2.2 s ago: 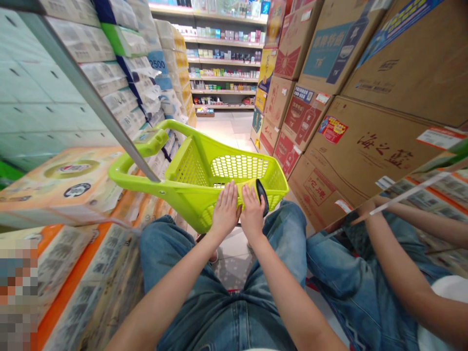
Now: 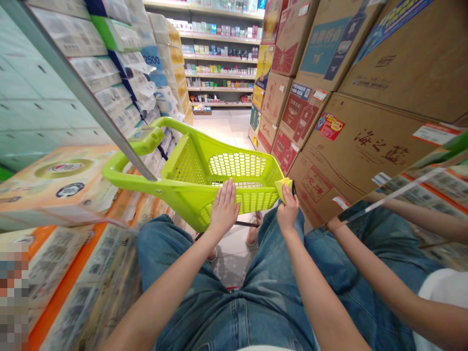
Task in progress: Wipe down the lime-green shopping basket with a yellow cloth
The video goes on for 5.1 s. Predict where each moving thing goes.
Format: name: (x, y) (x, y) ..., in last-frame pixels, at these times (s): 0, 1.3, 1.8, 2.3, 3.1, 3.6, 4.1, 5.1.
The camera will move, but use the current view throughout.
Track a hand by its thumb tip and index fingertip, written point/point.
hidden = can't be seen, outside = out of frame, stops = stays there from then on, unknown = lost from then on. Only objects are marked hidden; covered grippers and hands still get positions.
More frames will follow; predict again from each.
lime-green shopping basket cart: (214, 176) (214, 177) (214, 176) (215, 175) (214, 176) (211, 173) (214, 162) (213, 157)
yellow cloth with black grip: (284, 187) (250, 188) (281, 188) (266, 189) (268, 188) (277, 182) (273, 175) (234, 181)
right hand: (284, 205)/(282, 185) (247, 204)/(237, 187) (277, 202)/(275, 183) (265, 205)/(256, 185) (271, 201)/(261, 184) (283, 191)/(275, 184) (278, 182)/(273, 177) (230, 193)/(222, 183)

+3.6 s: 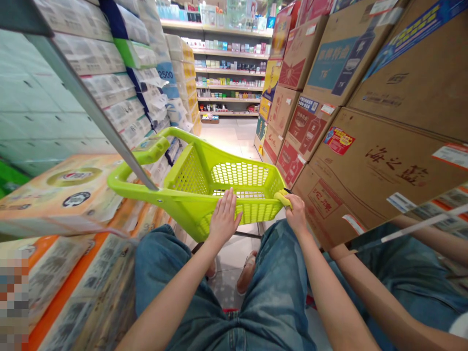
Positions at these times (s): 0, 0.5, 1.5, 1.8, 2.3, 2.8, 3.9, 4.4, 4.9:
lime-green shopping basket cart: (216, 185) (219, 174) (218, 169) (214, 176) (210, 180) (209, 180) (204, 177) stops
yellow cloth with black grip: (283, 197) (279, 189) (238, 195) (252, 200) (247, 208) (243, 207) (250, 198) (228, 211) (215, 215)
left hand: (240, 212)/(236, 194) (239, 197)/(235, 180) (200, 190)/(204, 188) (199, 203)/(206, 197) (193, 213)/(201, 204) (191, 211)/(196, 198) (202, 233)/(200, 211) (201, 233)/(198, 212) (201, 238)/(198, 215)
right hand: (289, 207)/(281, 199) (284, 196)/(278, 191) (234, 207)/(225, 196) (255, 213)/(244, 201) (252, 221)/(241, 210) (248, 219)/(237, 208) (257, 214)/(245, 200) (230, 228)/(217, 215) (212, 235)/(200, 218)

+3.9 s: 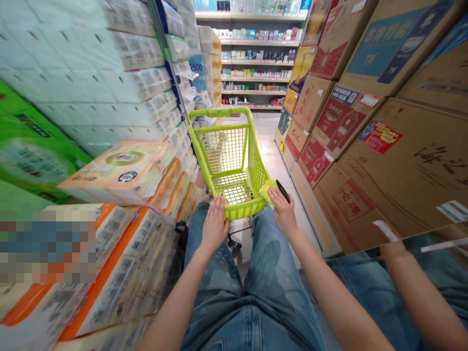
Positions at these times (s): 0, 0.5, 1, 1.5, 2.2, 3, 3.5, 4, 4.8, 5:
yellow cloth with black grip: (273, 190) (250, 200) (238, 203) (257, 196) (250, 199) (239, 202) (266, 193) (265, 192) (273, 188) (247, 200)
right hand: (278, 207)/(267, 191) (252, 217)/(240, 202) (234, 221)/(224, 203) (254, 213)/(245, 194) (249, 216)/(240, 198) (235, 219)/(225, 202) (264, 209)/(258, 191) (270, 209)/(259, 194) (276, 206)/(269, 188) (244, 215)/(235, 199)

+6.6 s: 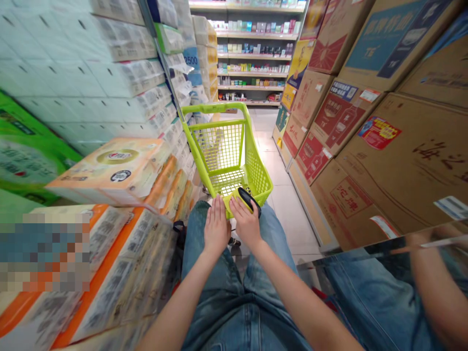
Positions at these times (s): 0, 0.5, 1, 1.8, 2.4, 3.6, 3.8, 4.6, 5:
yellow cloth with black grip: (241, 201) (255, 196) (272, 186) (272, 185) (257, 194) (248, 198) (236, 200) (237, 201) (267, 190)
right hand: (237, 217)/(227, 202) (251, 211)/(241, 194) (275, 204)/(264, 189) (275, 203)/(266, 188) (260, 211)/(249, 198) (243, 214)/(234, 199) (234, 218)/(223, 205) (238, 218)/(227, 205) (267, 207)/(259, 190)

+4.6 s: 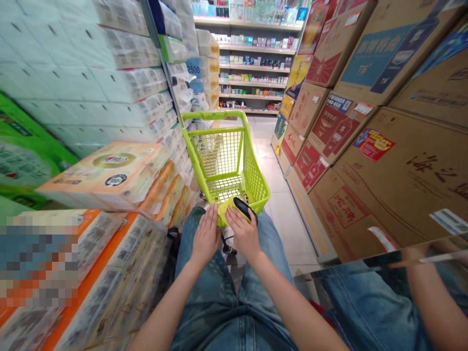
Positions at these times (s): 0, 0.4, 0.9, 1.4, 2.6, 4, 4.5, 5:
yellow cloth with black grip: (234, 209) (264, 198) (255, 202) (234, 208) (270, 194) (246, 205) (233, 209) (268, 196)
right hand: (234, 226)/(224, 213) (264, 215)/(256, 198) (259, 220)/(248, 205) (228, 225)/(220, 210) (274, 213)/(263, 198) (248, 222)/(236, 208) (227, 225)/(219, 207) (267, 213)/(260, 195)

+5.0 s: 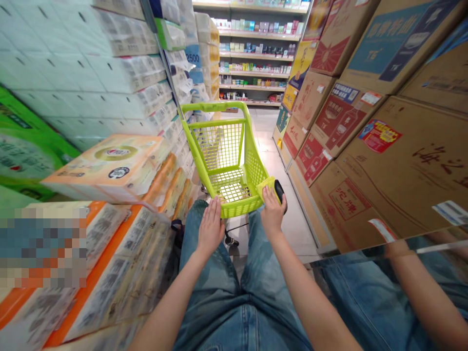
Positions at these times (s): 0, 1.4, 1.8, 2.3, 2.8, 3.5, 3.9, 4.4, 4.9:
yellow cloth with black grip: (271, 188) (272, 184) (235, 202) (268, 191) (260, 192) (248, 197) (255, 197) (275, 185) (236, 201)
right hand: (269, 205)/(262, 188) (273, 203)/(264, 186) (225, 218)/(219, 201) (264, 210)/(261, 190) (262, 211)/(252, 195) (250, 213)/(238, 198) (249, 212)/(240, 194) (278, 205)/(268, 187) (229, 217)/(220, 202)

